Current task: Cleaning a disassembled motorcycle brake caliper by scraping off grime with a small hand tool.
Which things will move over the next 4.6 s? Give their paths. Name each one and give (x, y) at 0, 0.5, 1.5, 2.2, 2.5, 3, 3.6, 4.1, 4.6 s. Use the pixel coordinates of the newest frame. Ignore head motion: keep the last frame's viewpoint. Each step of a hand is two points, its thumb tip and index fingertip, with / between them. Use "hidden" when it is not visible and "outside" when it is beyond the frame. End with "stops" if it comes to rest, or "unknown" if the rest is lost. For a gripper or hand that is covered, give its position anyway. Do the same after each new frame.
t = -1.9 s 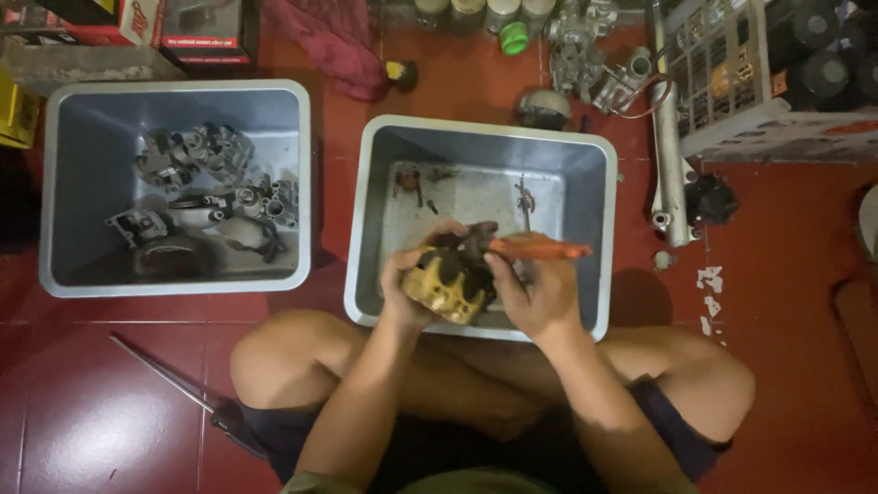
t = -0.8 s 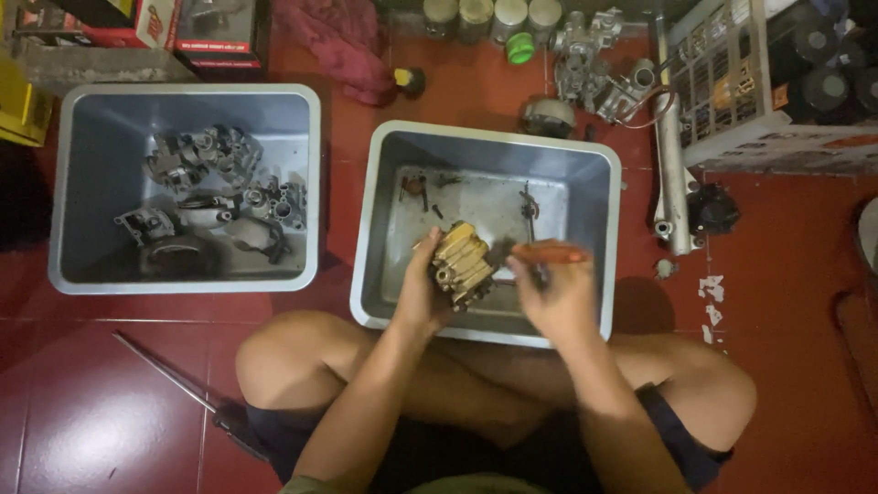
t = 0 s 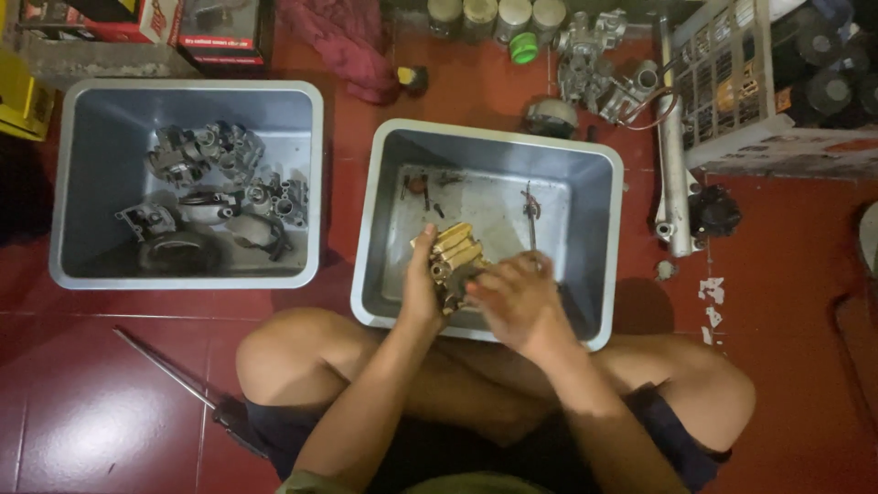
gold and black brake caliper: (457, 262) (461, 264) (463, 255) (480, 292) (482, 288) (476, 286) (463, 271) (468, 265) (464, 263)
orange-handled cleaning brush: (475, 287) (501, 287) (519, 290) (556, 274) (545, 281) (557, 263) (521, 273) (480, 317) (533, 259)
left hand: (440, 215)/(460, 234) (453, 221)/(454, 246) (476, 261)/(457, 232) (514, 320)/(488, 260) (516, 314)/(485, 255) (508, 314)/(467, 244) (441, 230)/(466, 236) (454, 228)/(445, 235) (468, 237)/(443, 230)
right hand: (475, 295)/(478, 294) (487, 284)/(493, 276) (504, 275)/(508, 273) (527, 277)/(536, 279) (518, 286)/(527, 288) (524, 263)/(531, 269) (501, 272)/(505, 279) (464, 307)/(472, 305) (498, 263)/(504, 258)

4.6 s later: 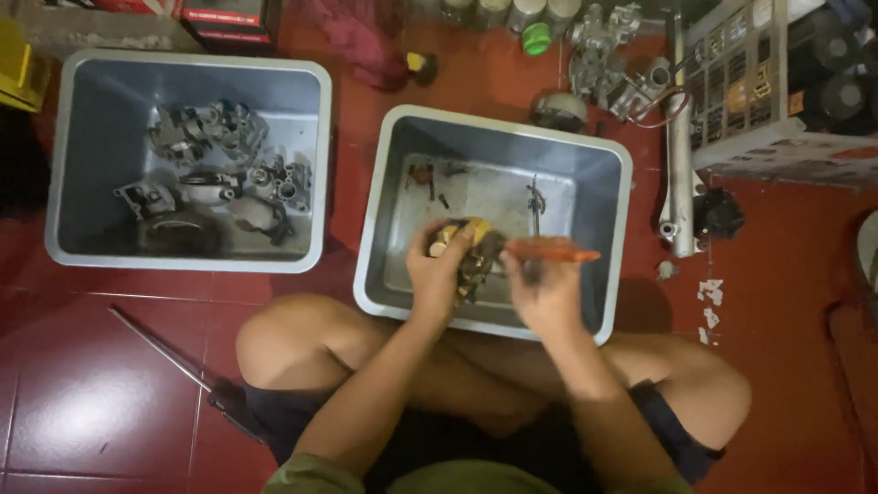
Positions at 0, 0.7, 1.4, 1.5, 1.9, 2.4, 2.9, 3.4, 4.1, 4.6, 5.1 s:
orange-handled cleaning brush: (539, 251) (528, 247) (540, 242) (532, 240) (549, 237) (557, 238) (513, 256) (513, 268) (489, 296) (515, 273) (528, 262)
left hand: (475, 226)/(448, 219) (488, 232)/(452, 214) (469, 222)/(461, 216) (460, 222)/(455, 219) (470, 219)/(462, 219) (452, 212)/(454, 220) (448, 194)/(437, 218) (440, 204)/(442, 221) (441, 197)/(446, 214) (425, 197)/(450, 219) (405, 207)/(458, 207)
right hand: (504, 254)/(510, 249) (490, 267)/(496, 265) (490, 258)/(502, 268) (489, 265)/(501, 270) (505, 240)/(520, 267) (511, 247)/(519, 254) (474, 269)/(496, 276) (475, 273)/(497, 294) (471, 284)/(481, 292) (483, 273)/(495, 272) (490, 265)/(498, 265)

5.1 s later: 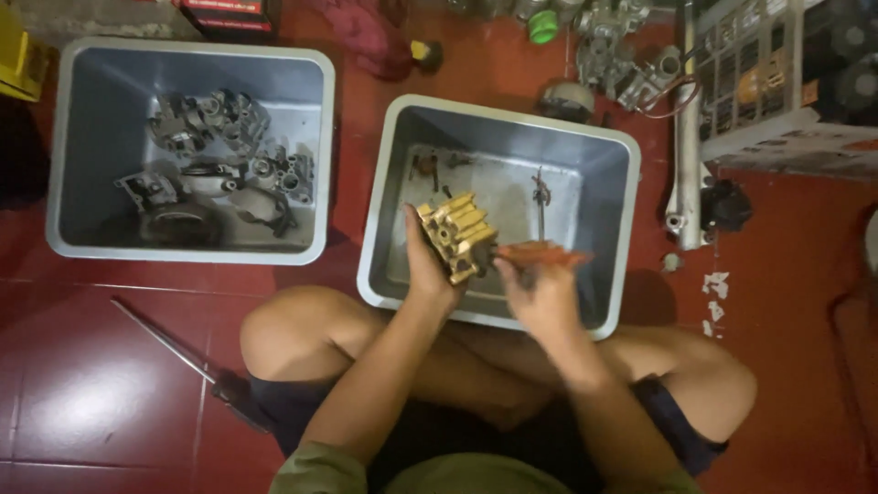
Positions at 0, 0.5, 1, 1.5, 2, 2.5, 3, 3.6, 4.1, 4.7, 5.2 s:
gold and black brake caliper: (457, 237) (461, 233) (483, 236) (467, 254) (470, 266) (451, 255) (460, 245) (467, 257) (477, 257) (482, 253) (490, 266)
orange-handled cleaning brush: (532, 255) (564, 228) (564, 238) (551, 294) (557, 256) (537, 271) (560, 254) (589, 254) (563, 271) (566, 262) (563, 239)
left hand: (408, 198)/(462, 198) (437, 189)/(469, 200) (462, 202)/(438, 202) (416, 205)/(507, 216) (438, 239)/(483, 223) (404, 220)/(463, 212) (415, 205)/(463, 206) (445, 210)/(489, 211) (473, 237)/(491, 217) (472, 230)/(490, 215) (483, 253)/(500, 231)
right hand: (494, 258)/(502, 257) (531, 236)/(519, 241) (533, 248)/(526, 246) (501, 297)/(514, 288) (514, 264)/(522, 252) (497, 271)/(505, 277) (514, 264)/(519, 278) (538, 251)/(536, 250) (509, 266)/(518, 259) (513, 261)/(518, 257) (531, 239)/(540, 239)

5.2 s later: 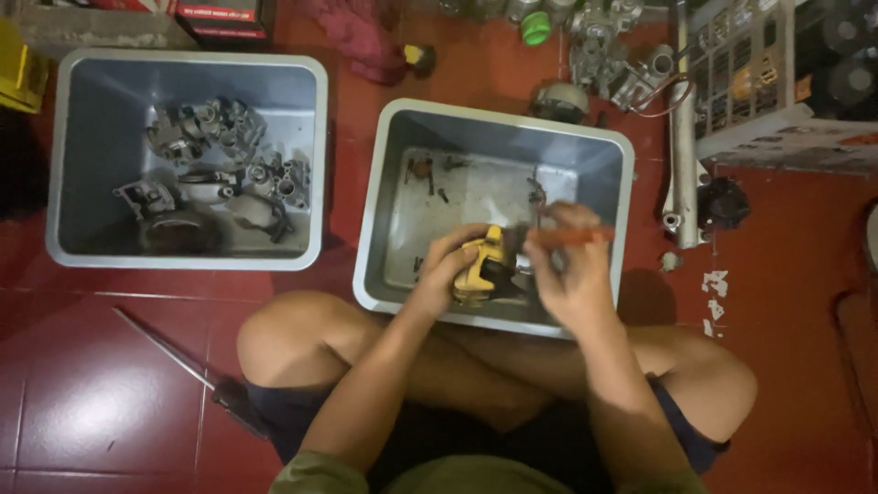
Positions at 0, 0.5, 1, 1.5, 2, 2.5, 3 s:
gold and black brake caliper: (484, 266) (484, 273) (483, 269) (473, 270) (452, 255) (448, 248) (444, 233)
orange-handled cleaning brush: (556, 237) (526, 272) (515, 273) (566, 257) (547, 270) (544, 265) (529, 235)
left hand: (477, 253)/(494, 231) (485, 252)/(504, 238) (482, 248)/(498, 234) (456, 236)/(484, 228) (428, 229)/(473, 210) (420, 226)/(453, 223) (394, 199)/(440, 195)
right hand: (523, 238)/(532, 237) (490, 284)/(499, 282) (492, 284)/(496, 274) (519, 252)/(527, 255) (507, 263)/(513, 259) (490, 269)/(500, 265) (500, 262)/(520, 278)

